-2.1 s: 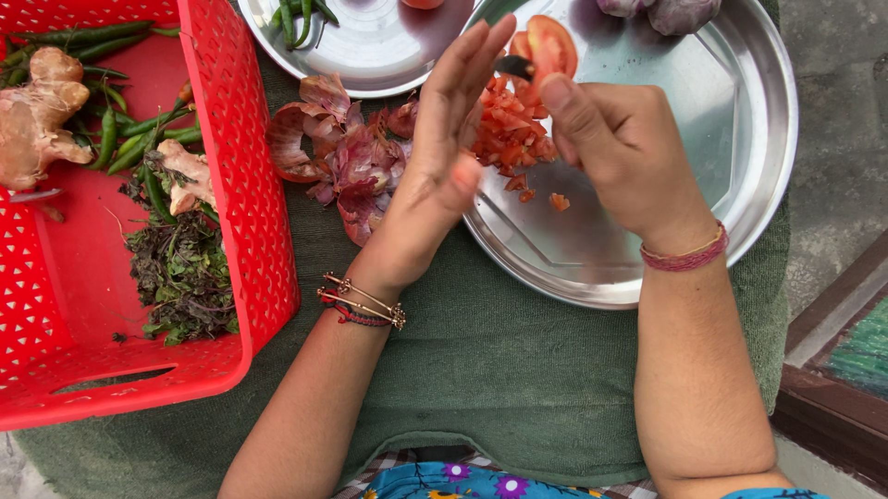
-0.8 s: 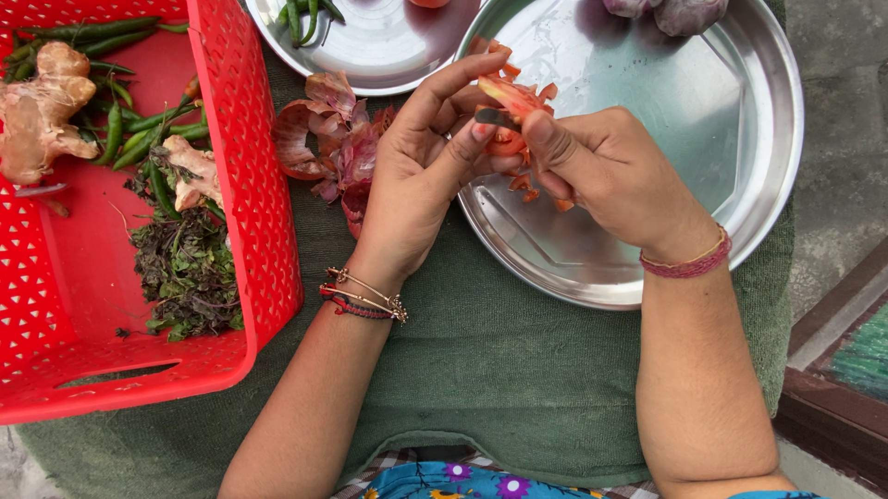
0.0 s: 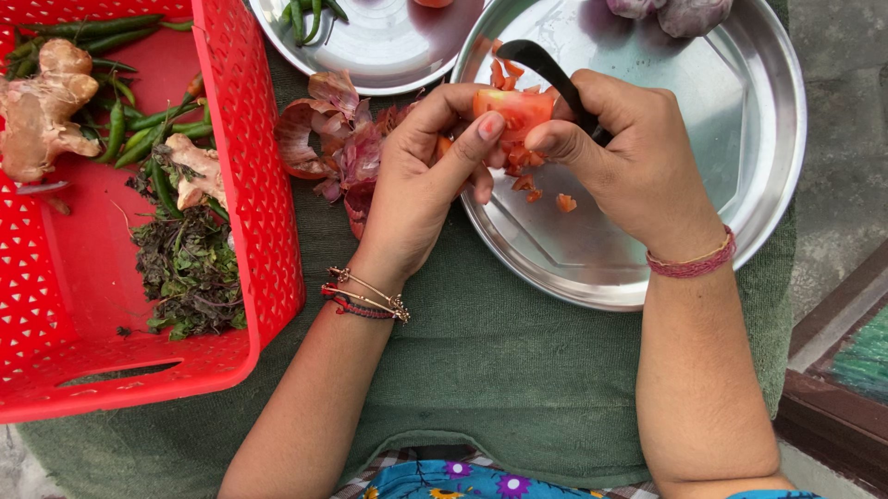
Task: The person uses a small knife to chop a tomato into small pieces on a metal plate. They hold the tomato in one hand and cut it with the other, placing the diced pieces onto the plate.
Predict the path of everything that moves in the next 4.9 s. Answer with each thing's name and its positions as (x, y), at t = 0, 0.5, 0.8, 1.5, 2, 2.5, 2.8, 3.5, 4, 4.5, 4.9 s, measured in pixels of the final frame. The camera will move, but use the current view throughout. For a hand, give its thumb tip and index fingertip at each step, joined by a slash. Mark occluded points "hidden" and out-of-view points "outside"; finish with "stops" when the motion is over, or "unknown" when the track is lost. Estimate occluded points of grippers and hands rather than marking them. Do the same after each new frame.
small black curved knife: (558, 79) (539, 123) (517, 112) (540, 117) (529, 134) (532, 123) (535, 130) (536, 113) (530, 131) (523, 121) (542, 96)
tomato wedge: (513, 111) (520, 134) (509, 125) (521, 145) (521, 133) (521, 116) (511, 109) (524, 140) (517, 134) (503, 134) (506, 113)
left hand: (491, 121)/(505, 110) (491, 130)/(508, 122) (490, 123)/(501, 124) (492, 131)/(516, 137) (495, 134)/(515, 127) (498, 131)/(501, 128) (491, 126)/(495, 123) (498, 130)/(514, 144) (491, 130)/(515, 119) (502, 141)/(490, 130) (498, 130)/(501, 122)
right hand: (529, 146)/(558, 148) (504, 167)/(522, 164) (536, 128)/(534, 169) (492, 204)/(544, 154) (501, 187)/(538, 171) (523, 144)/(533, 166) (563, 104)/(566, 184) (497, 196)/(537, 144) (495, 182)/(543, 171) (518, 137)/(529, 163) (575, 97)/(579, 170)

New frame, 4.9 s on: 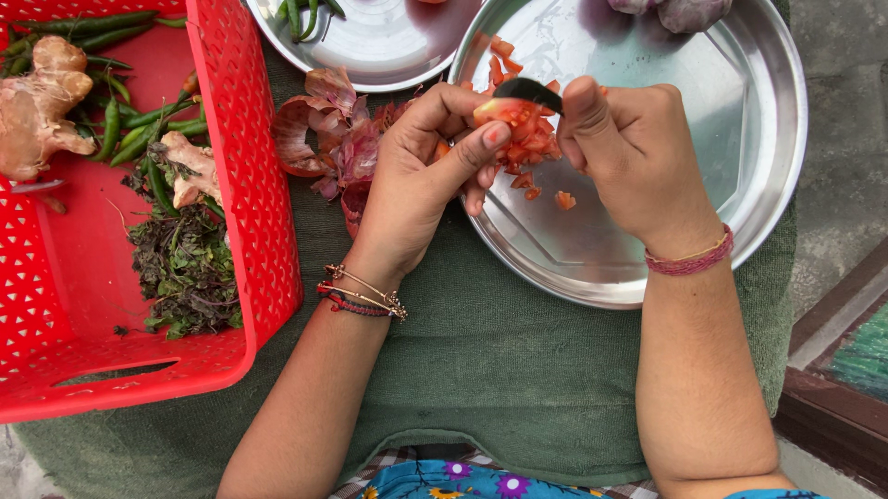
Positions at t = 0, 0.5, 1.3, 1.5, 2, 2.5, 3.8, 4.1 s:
small black curved knife: (541, 94) (537, 101) (545, 74) (533, 90) (510, 101) (525, 101) (515, 90) (550, 83)
tomato wedge: (505, 111) (521, 119) (507, 112) (508, 112) (515, 119) (509, 116) (517, 121) (521, 127)
left hand: (497, 129)/(500, 120) (504, 135)/(522, 111) (497, 128)/(515, 104) (498, 130)/(512, 105) (495, 134)/(509, 121) (497, 132)/(511, 115) stops
right hand: (574, 95)/(578, 169) (507, 141)/(517, 133) (569, 84)/(573, 157) (534, 121)/(542, 139) (514, 131)/(499, 138) (522, 127)/(512, 122) (533, 107)/(524, 127) (580, 73)/(579, 158)

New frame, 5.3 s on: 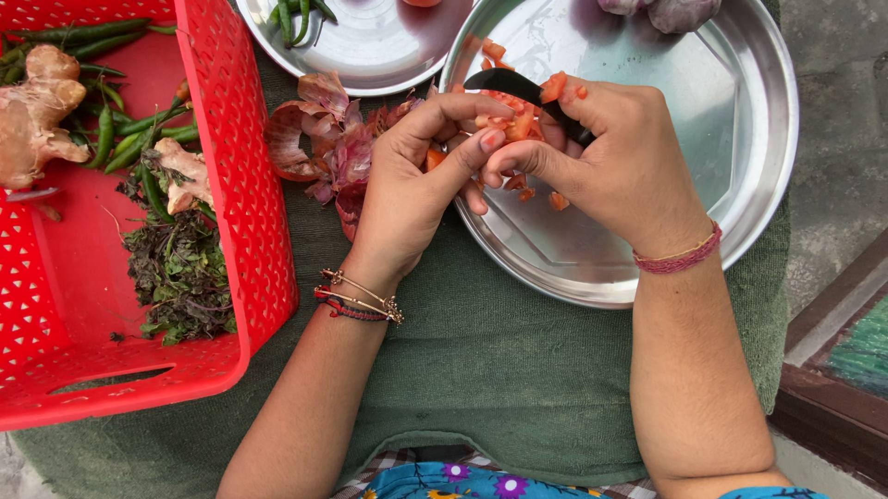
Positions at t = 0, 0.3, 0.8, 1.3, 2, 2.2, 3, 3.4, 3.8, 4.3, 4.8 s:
small black curved knife: (538, 97) (517, 109) (509, 112) (577, 121) (636, 150) (650, 177) (603, 128) (593, 111) (568, 113) (539, 116) (534, 111)
tomato wedge: (511, 126) (506, 127) (493, 127) (492, 113) (495, 114) (499, 115) (494, 119) (492, 117) (496, 122) (508, 134) (508, 133)
right hand: (493, 164)/(554, 152) (492, 150)/(506, 141) (509, 124)/(512, 156) (588, 87)/(584, 182) (602, 92)/(595, 200) (659, 61)/(608, 167) (612, 159)/(608, 152) (603, 143)/(595, 143) (562, 148)/(569, 165) (521, 144)/(531, 162) (512, 146)/(548, 159)

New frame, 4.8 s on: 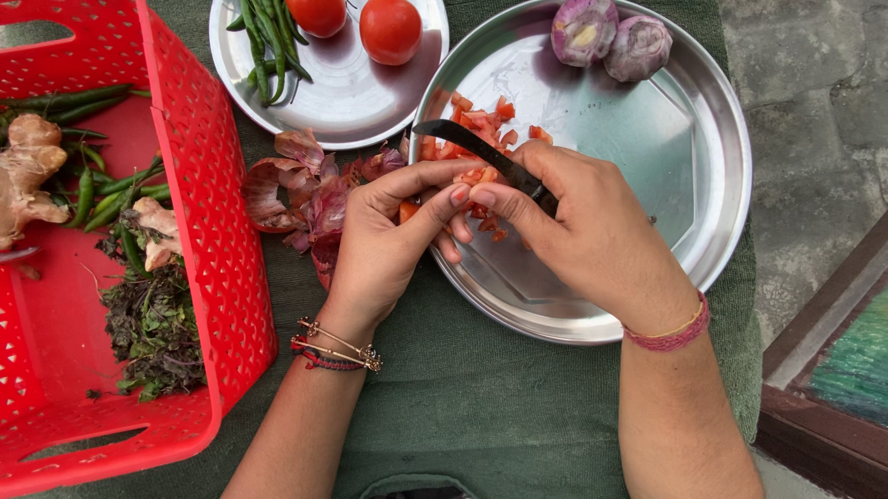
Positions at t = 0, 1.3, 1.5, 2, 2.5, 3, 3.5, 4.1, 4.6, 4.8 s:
small black curved knife: (497, 159) (490, 148) (484, 149) (460, 155) (469, 165) (498, 136) (513, 148) (503, 143) (474, 144) (465, 148)
tomato wedge: (476, 177) (478, 173) (478, 173) (477, 169) (407, 205) (428, 211) (440, 170) (458, 159) (459, 168) (459, 166)
left hand: (460, 190)/(476, 168) (460, 182)/(479, 160) (461, 181)/(478, 163) (456, 181)/(467, 174) (458, 178)/(472, 144) (425, 219)/(437, 113) (453, 189)/(453, 134) (446, 173)/(461, 130) (450, 182)/(467, 150) (454, 181)/(467, 155)
right hand: (477, 193)/(514, 200) (473, 180)/(500, 194) (474, 180)/(499, 197) (472, 182)/(492, 211) (499, 159)/(500, 211) (528, 130)/(527, 201) (467, 205)/(495, 191) (475, 180)/(499, 184) (471, 182)/(479, 193) (475, 178)/(477, 199)

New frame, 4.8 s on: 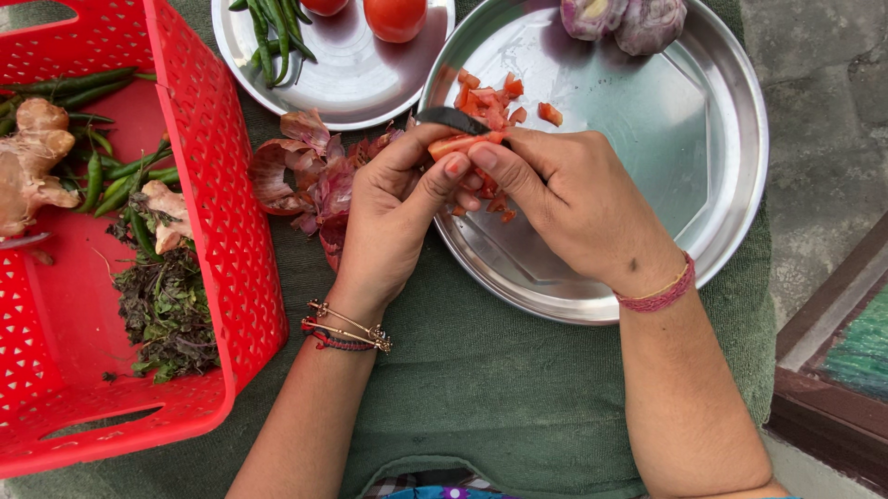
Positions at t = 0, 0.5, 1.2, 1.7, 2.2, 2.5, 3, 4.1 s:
small black curved knife: (469, 125) (548, 204) (501, 93) (495, 112) (483, 119) (479, 119) (457, 133) (491, 114)
tomato wedge: (463, 146) (458, 146) (421, 116) (460, 140) (462, 142) (467, 142) stops
left hand: (458, 160)/(471, 134) (460, 156)/(472, 119) (435, 133)/(420, 94) (457, 155)/(462, 117) (450, 152)/(457, 130) (455, 152)/(459, 133) (455, 155)/(468, 121) (465, 163)/(470, 126)
right hand: (479, 155)/(481, 179) (507, 138)/(540, 224) (514, 105)/(552, 165) (467, 153)/(498, 152) (457, 181)/(500, 162) (459, 171)/(495, 161) (457, 159)/(483, 162) (457, 204)/(511, 154)

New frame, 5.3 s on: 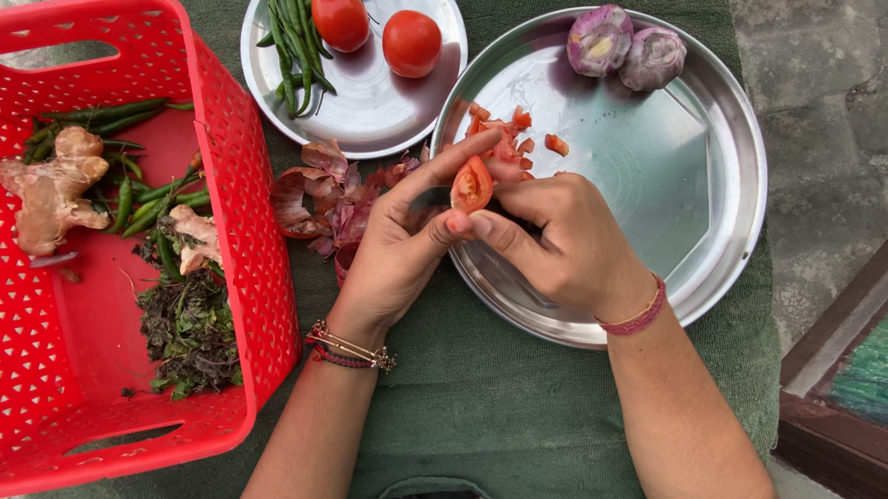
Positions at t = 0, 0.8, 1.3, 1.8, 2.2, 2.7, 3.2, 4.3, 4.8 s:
small black curved knife: (497, 207) (467, 210) (495, 164) (488, 162) (484, 160) (480, 169) (470, 157) (481, 160) (478, 170)
tomato wedge: (472, 184) (449, 171) (464, 175) (467, 177) (470, 174) (468, 182) (467, 172) (473, 177) (480, 180)
left hand: (462, 220)/(485, 136) (447, 188)/(449, 135) (451, 185)/(448, 157) (464, 189)/(465, 170) (460, 181)/(457, 166) (465, 186)/(463, 155) (460, 179)/(464, 168) (468, 189)/(476, 172) (465, 185)/(481, 154)
right hand: (474, 219)/(496, 240) (491, 192)/(532, 268) (462, 211)/(492, 206) (471, 187)/(494, 205) (468, 190)/(494, 205) (471, 193)/(483, 204) (467, 182)/(497, 185) (470, 196)/(509, 202) (472, 199)/(519, 224)

